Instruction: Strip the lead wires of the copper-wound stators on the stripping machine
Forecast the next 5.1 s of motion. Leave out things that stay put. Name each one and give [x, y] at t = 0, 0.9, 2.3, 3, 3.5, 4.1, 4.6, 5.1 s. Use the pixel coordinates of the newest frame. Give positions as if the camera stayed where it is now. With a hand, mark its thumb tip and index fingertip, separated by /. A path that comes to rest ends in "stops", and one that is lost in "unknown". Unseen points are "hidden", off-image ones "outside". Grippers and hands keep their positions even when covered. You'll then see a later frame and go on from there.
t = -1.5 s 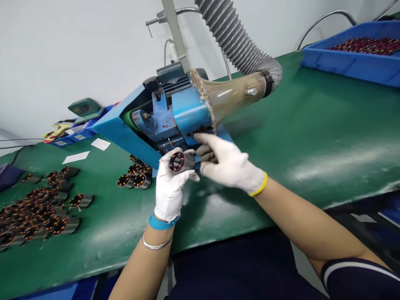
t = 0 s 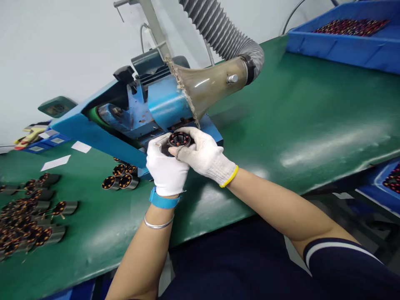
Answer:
copper-wound stator: [179, 141] [181, 153] [88, 191] hidden hidden hidden hidden hidden
copper-wound stator: [111, 183] [111, 183] [111, 183] [108, 189] [164, 186] [179, 139] [185, 133] [177, 148]
left hand: [191, 142]/[170, 136] [196, 155]/[171, 145] [97, 196]/[102, 193] [125, 189]/[111, 180] [179, 185]/[160, 175] [190, 147]/[174, 135] [194, 141]/[178, 130] [197, 151]/[171, 140]
right hand: [169, 152]/[174, 133] [168, 166]/[177, 140] [169, 204]/[168, 191] [173, 201]/[171, 190] [174, 161]/[173, 166] [173, 149]/[175, 135] [178, 138]/[178, 134] [172, 157]/[178, 138]

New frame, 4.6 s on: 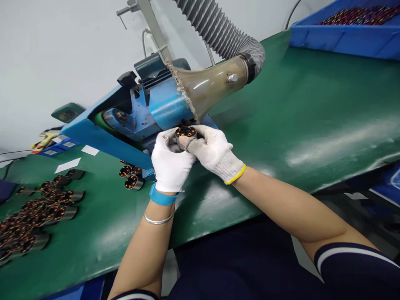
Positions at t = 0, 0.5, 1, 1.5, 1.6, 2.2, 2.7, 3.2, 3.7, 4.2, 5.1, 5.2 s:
copper-wound stator: [186, 134] [178, 150] [163, 162] [167, 166] [166, 167] [178, 169] [182, 146] [187, 140] [167, 166] [167, 176] [169, 168] [171, 167]
left hand: [195, 142]/[179, 131] [198, 153]/[172, 142] [165, 170]/[170, 145] [181, 172]/[170, 152] [182, 171]/[169, 154] [187, 172]/[176, 158] [186, 154]/[174, 144] [192, 146]/[178, 135] [190, 167]/[166, 158] [191, 175]/[179, 158] [183, 176]/[175, 157] [182, 176]/[175, 157]
right hand: [179, 140]/[179, 136] [173, 159]/[179, 139] [171, 177]/[169, 151] [180, 171]/[172, 143] [179, 172]/[171, 144] [186, 146]/[184, 148] [170, 158]/[175, 140] [174, 146]/[180, 132] [167, 193]/[167, 147] [184, 179]/[156, 168] [187, 168]/[173, 138] [189, 164]/[175, 133]

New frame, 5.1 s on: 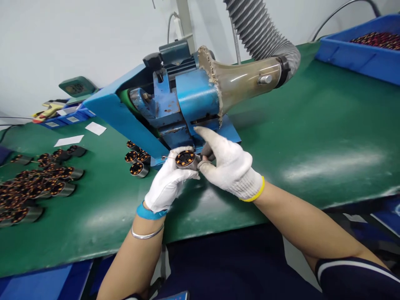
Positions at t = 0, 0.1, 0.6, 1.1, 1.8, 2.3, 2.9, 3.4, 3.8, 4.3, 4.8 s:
copper-wound stator: [187, 160] [188, 159] [187, 165] [186, 169] [191, 155] [202, 134] [206, 133] [158, 199] [62, 200] stops
copper-wound stator: [139, 169] [139, 169] [139, 169] [139, 169] [139, 169] [139, 169] [139, 169] [139, 169] [139, 169] [142, 183] [203, 135]
left hand: [199, 170]/[192, 150] [198, 170]/[191, 149] [195, 170]/[186, 154] [195, 175]/[187, 159] [207, 159]/[186, 144] [211, 140]/[199, 127] [223, 137]/[203, 126] [175, 195]/[159, 184] [133, 193]/[104, 188] [159, 178]/[141, 170] [217, 145]/[205, 130]
right hand: [204, 162]/[195, 129] [207, 159]/[199, 124] [207, 149]/[200, 144] [209, 155]/[205, 158] [200, 147]/[203, 139] [200, 136]/[199, 128] [203, 136]/[201, 126] [181, 193]/[179, 166] [179, 193]/[178, 174] [176, 198]/[175, 168] [197, 142]/[200, 132]

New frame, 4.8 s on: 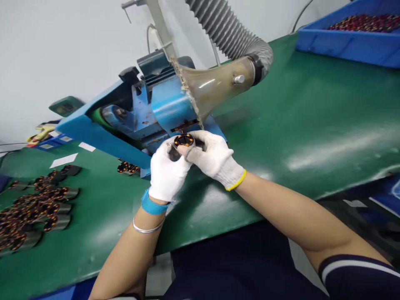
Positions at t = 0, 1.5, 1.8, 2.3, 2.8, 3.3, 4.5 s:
copper-wound stator: [184, 142] [172, 164] [173, 165] [169, 170] [174, 164] [184, 151] [181, 158]
left hand: [198, 151]/[186, 138] [192, 168]/[173, 149] [190, 168]/[174, 153] [182, 171]/[169, 156] [192, 168]/[171, 150] [202, 152]/[177, 139] [200, 157]/[177, 144]
right hand: [177, 151]/[181, 140] [182, 171]/[162, 143] [192, 150]/[186, 125] [182, 167]/[185, 169] [184, 149]/[185, 153] [175, 158]/[181, 141] [173, 166]/[178, 146]

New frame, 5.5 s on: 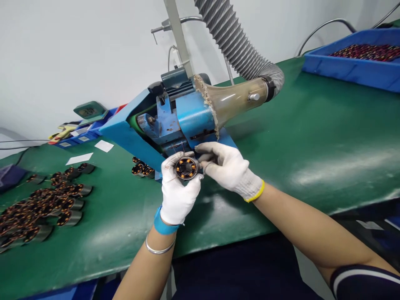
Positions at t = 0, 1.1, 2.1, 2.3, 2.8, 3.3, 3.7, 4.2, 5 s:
copper-wound stator: [187, 168] [185, 169] [199, 147] [199, 148] [201, 158] [132, 205] [89, 192] stops
copper-wound stator: [138, 170] [138, 170] [138, 170] [138, 170] [138, 170] [138, 170] [135, 174] [151, 193] [204, 158]
left hand: [203, 172]/[184, 155] [196, 171]/[182, 155] [212, 150]/[192, 143] [213, 151]/[193, 143] [210, 161]/[192, 150] [143, 210]/[103, 208] [148, 177]/[137, 168] [168, 196]/[147, 184] [206, 168]/[196, 150]
right hand: [205, 164]/[196, 146] [198, 162]/[199, 162] [193, 155]/[198, 141] [196, 156]/[201, 141] [191, 169]/[199, 147] [179, 213]/[180, 180] [181, 208]/[180, 188] [175, 220]/[174, 187] [192, 168]/[198, 151]

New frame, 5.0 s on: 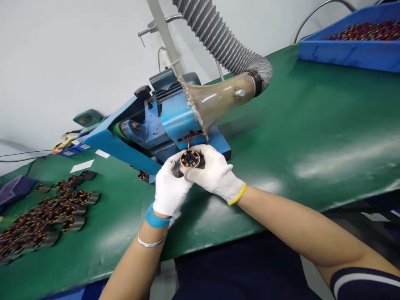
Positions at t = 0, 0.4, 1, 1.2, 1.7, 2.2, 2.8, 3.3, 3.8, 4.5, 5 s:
copper-wound stator: [190, 160] [193, 145] [195, 144] [196, 144] [174, 170] [160, 171] [168, 175] [179, 177] [187, 161] [197, 149] [166, 180]
left hand: [196, 169]/[186, 151] [197, 156]/[193, 144] [199, 155]/[194, 144] [200, 155]/[193, 145] [193, 176]/[176, 157] [176, 186]/[167, 155] [188, 177]/[170, 161] [192, 179]/[177, 167] [199, 164]/[177, 155] [205, 154]/[185, 144] [189, 174]/[175, 161]
right hand: [181, 171]/[187, 153] [182, 152]/[187, 146] [186, 149]/[191, 145] [185, 150]/[191, 145] [174, 191]/[179, 157] [177, 191]/[176, 173] [189, 166]/[186, 168] [185, 165]/[184, 163] [176, 175]/[182, 150] [181, 160]/[187, 144] [182, 188]/[161, 175]

